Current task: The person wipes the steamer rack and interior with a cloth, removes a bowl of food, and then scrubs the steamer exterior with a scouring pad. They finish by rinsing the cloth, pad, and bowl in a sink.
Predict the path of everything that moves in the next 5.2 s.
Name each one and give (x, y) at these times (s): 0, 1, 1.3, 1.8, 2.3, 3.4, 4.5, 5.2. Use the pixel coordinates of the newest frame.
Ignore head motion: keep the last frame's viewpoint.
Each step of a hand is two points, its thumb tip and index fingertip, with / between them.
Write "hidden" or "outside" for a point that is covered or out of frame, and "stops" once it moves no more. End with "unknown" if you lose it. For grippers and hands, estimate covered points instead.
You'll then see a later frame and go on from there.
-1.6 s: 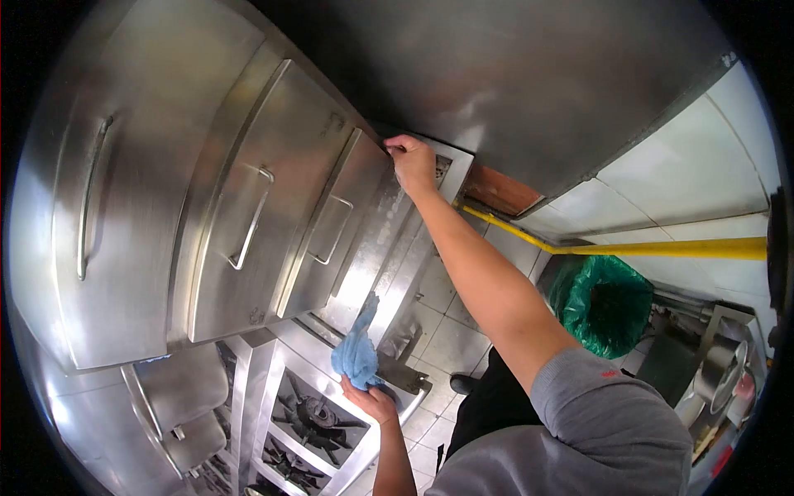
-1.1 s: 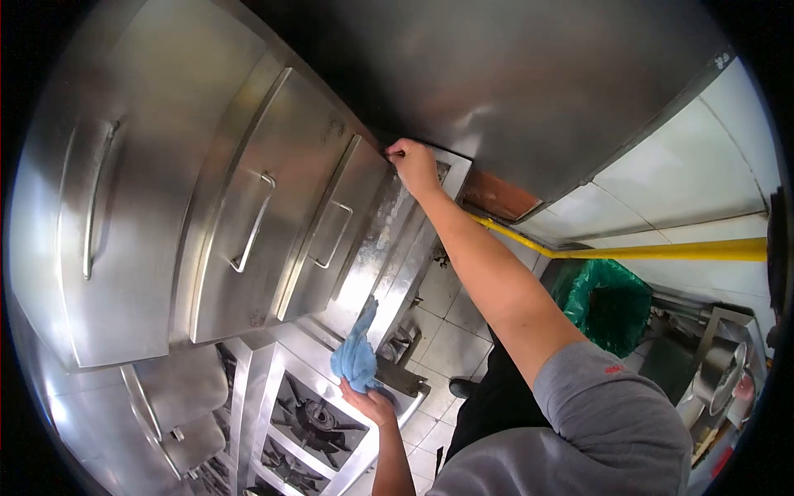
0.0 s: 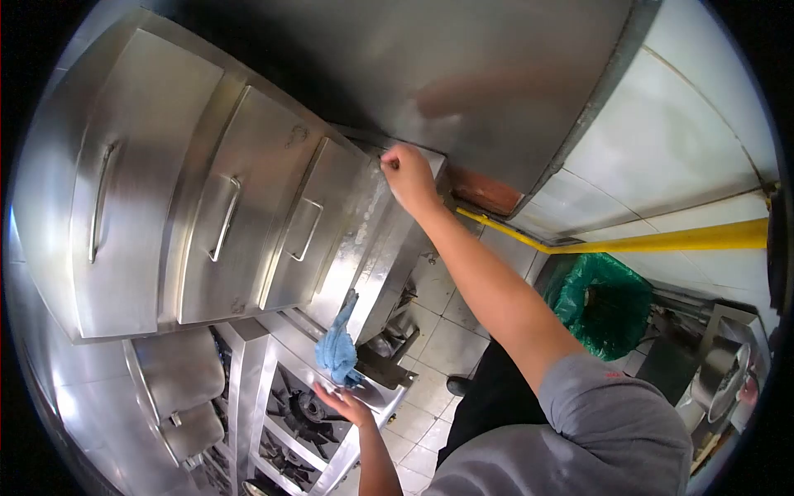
light blue wiping cloth: (336, 348) (331, 369) (376, 189) (325, 279) (364, 201) (319, 298) (262, 320) (267, 314)
black scouring pad: (391, 162) (366, 462) (368, 482) (377, 474) (392, 488) (384, 491) (363, 492) (359, 490)
left hand: (343, 389)/(318, 380) (366, 461)/(364, 457) (369, 480)/(368, 479) (378, 473)/(377, 472) (392, 488)/(389, 487) (388, 489)/(385, 487) (366, 493)/(365, 493) (361, 488)/(361, 489)
right hand: (384, 161)/(387, 157) (326, 352)/(318, 350) (373, 175)/(377, 157) (314, 297)/(313, 276) (367, 162)/(366, 146) (319, 323)/(316, 317) (267, 336)/(258, 320) (259, 314)/(254, 302)

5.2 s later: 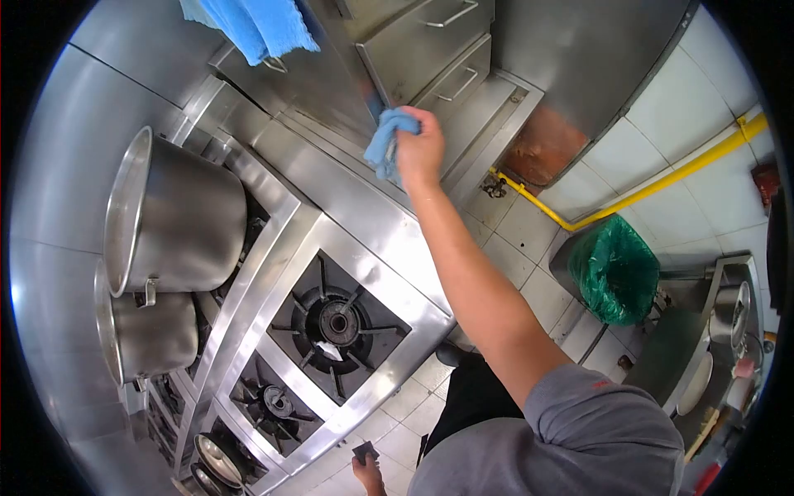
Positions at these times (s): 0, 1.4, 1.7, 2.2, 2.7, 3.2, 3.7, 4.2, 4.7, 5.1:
light blue wiping cloth: (388, 140) (420, 171) (494, 93) (457, 153) (491, 183) (444, 220) (574, 386) (562, 368) (523, 364) (549, 164)
black scouring pad: (365, 453) (413, 468) (444, 475) (447, 463) (438, 455) (396, 475) (393, 451) (405, 423) (460, 385) (439, 344)
left hand: (368, 451)/(367, 452) (415, 466)/(412, 468) (449, 471)/(442, 471) (451, 461)/(447, 463) (439, 453)/(437, 456) (399, 474)/(397, 476) (397, 451)/(394, 452) (410, 425)/(407, 422) (464, 388)/(462, 371) (443, 344)/(438, 335)
right hand: (403, 121)/(408, 103) (424, 192)/(404, 177) (497, 99)/(487, 89) (458, 168)/(452, 166) (501, 148)/(493, 140) (452, 230)/(450, 225) (585, 375)/(583, 377) (567, 361)/(559, 355) (527, 356)/(522, 353) (551, 162)/(552, 151)

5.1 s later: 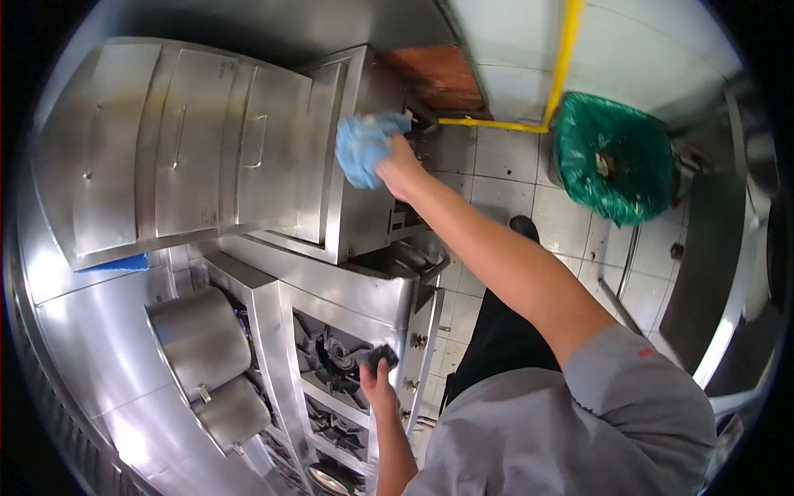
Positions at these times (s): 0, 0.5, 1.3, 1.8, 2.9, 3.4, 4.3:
light blue wiping cloth: (366, 146) (302, 137) (452, 255) (318, 229) (306, 218) (313, 202) (316, 324)
black scouring pad: (380, 360) (396, 445) (393, 338) (406, 343) (379, 380) (383, 411) (380, 339)
left hand: (383, 359)/(377, 352) (398, 440)/(393, 439) (397, 337)/(387, 326) (411, 343)/(403, 340) (381, 379)/(373, 376) (385, 412)/(379, 408) (357, 352)/(354, 340)
right hand: (361, 145)/(365, 126) (298, 155)/(302, 140) (454, 236)/(447, 237) (330, 247)/(315, 241) (311, 244)/(318, 242) (314, 226)/(324, 203) (378, 341)/(383, 324)

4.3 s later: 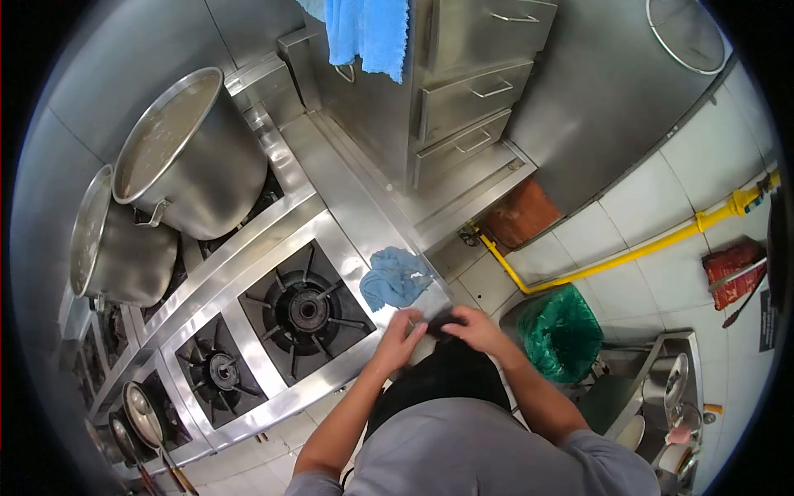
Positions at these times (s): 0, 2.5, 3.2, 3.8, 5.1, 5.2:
light blue wiping cloth: (395, 278) hidden (416, 211) (373, 77) (440, 210) (410, 209)
black scouring pad: (440, 326) hidden (521, 404) hidden (543, 375) (536, 394)

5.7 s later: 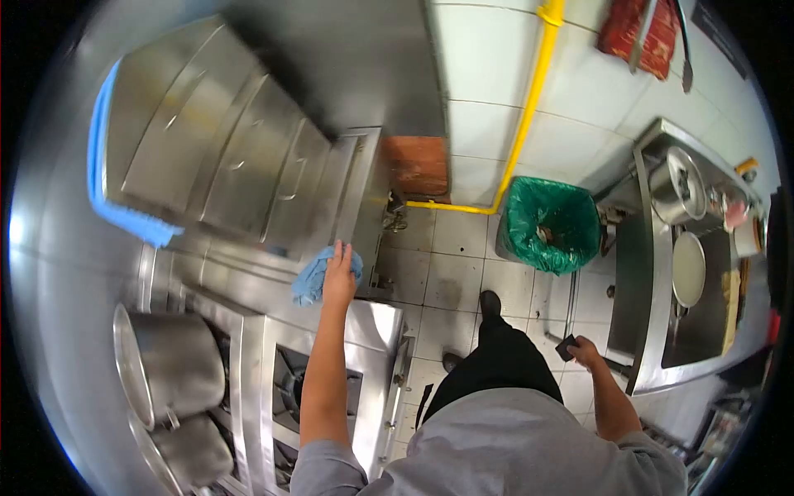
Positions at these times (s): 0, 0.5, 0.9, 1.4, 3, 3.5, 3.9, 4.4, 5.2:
light blue wiping cloth: (321, 274) (366, 177) (371, 275) (392, 176) (712, 320) (693, 266) (689, 269) (693, 282) (717, 254)
black scouring pad: (567, 347) (574, 319) (572, 321) (570, 340) (691, 178) stops
left hand: (351, 268)/(350, 242) (384, 202)/(384, 193) (376, 280)/(371, 273) (385, 205)/(383, 199) (738, 312)/(739, 299) (687, 294)/(687, 273) (680, 289)/(675, 285) (697, 248)/(694, 243) (713, 228)/(711, 219)
right hand: (568, 346)/(571, 343) (576, 315)/(578, 314) (573, 318)/(574, 317) (570, 338)/(572, 336) (700, 311)/(702, 295) (730, 230)/(736, 212) (706, 233)/(707, 218) (686, 272)/(679, 261) (722, 258)/(722, 244)

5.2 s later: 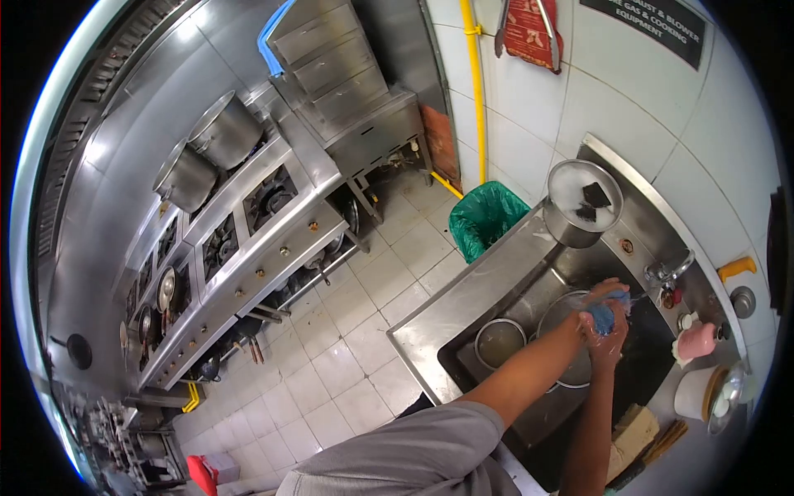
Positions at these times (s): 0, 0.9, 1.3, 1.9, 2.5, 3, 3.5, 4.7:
light blue wiping cloth: (605, 314) (618, 297) (629, 304) (628, 304) (619, 311) (631, 304) (617, 339) (304, 307)
left hand: (619, 283)/(627, 279) (618, 267)/(622, 283) (625, 269)/(624, 292) (646, 272)/(648, 282) (616, 326)/(609, 318) (640, 290)/(628, 271) (624, 347)/(623, 336) (307, 315)/(311, 311)
right hand: (598, 305)/(610, 292) (606, 294)/(621, 280) (628, 291)/(629, 293) (643, 275)/(647, 266) (632, 277)/(627, 276) (646, 302)/(643, 289) (626, 306)/(629, 290) (491, 274)/(499, 265)

